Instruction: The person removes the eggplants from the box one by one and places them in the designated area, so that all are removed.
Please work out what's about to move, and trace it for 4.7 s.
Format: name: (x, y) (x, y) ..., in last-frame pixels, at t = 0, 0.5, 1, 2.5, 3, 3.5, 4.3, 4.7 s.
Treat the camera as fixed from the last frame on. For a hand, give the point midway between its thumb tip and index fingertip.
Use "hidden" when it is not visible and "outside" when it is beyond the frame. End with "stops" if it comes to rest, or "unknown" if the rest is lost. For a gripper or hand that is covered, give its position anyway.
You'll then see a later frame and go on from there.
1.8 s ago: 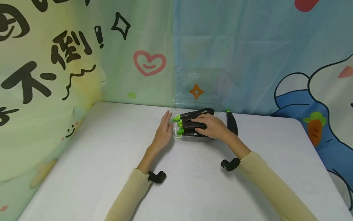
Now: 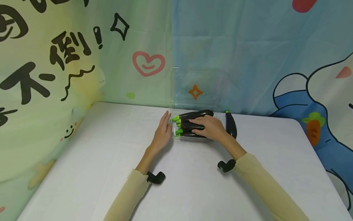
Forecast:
dark purple eggplant: (192, 126) (192, 126) (193, 125) (199, 121) (214, 121) (230, 120) (240, 122) (248, 124)
right hand: (195, 126) (195, 126) (195, 126) (203, 120) (219, 121) (233, 119) (245, 125) (250, 125)

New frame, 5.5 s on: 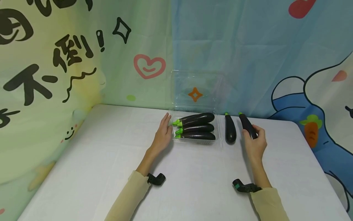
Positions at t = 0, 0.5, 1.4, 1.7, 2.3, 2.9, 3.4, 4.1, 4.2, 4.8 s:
right hand: (251, 126) (251, 126) (247, 125) (248, 124) (245, 123) stops

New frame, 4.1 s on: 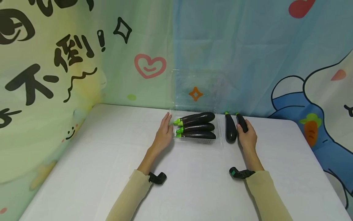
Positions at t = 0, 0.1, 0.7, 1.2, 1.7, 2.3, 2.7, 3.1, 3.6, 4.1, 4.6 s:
right hand: (246, 121) (246, 121) (245, 120) (249, 117) (221, 115) (206, 119) (201, 117) (197, 118) (196, 118) stops

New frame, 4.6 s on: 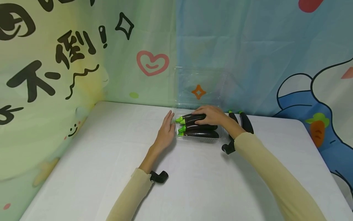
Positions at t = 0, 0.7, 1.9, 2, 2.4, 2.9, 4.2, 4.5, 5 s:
dark purple eggplant: (197, 117) (197, 116) (210, 115) (212, 115) (220, 114) (230, 117) (262, 125) (265, 126) (269, 126)
right hand: (197, 118) (196, 116) (212, 116) (214, 115) (224, 115) (237, 118) (265, 128) (268, 127) (272, 127)

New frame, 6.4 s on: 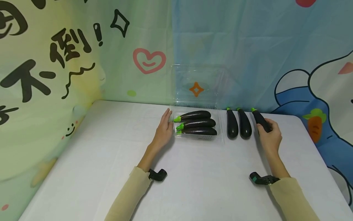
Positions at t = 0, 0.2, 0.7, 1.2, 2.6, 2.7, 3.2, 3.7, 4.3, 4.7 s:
dark purple eggplant: (262, 121) (261, 120) (259, 120) (257, 120) stops
right hand: (265, 121) (264, 120) (263, 118) (261, 118) (260, 118) stops

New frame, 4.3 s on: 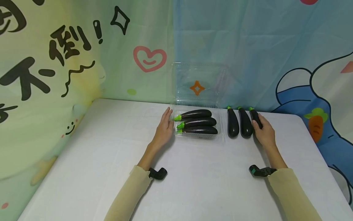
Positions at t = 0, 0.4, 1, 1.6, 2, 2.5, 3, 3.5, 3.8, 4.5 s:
right hand: (259, 116) (259, 116) (235, 113) (211, 131) (203, 128) (196, 126) stops

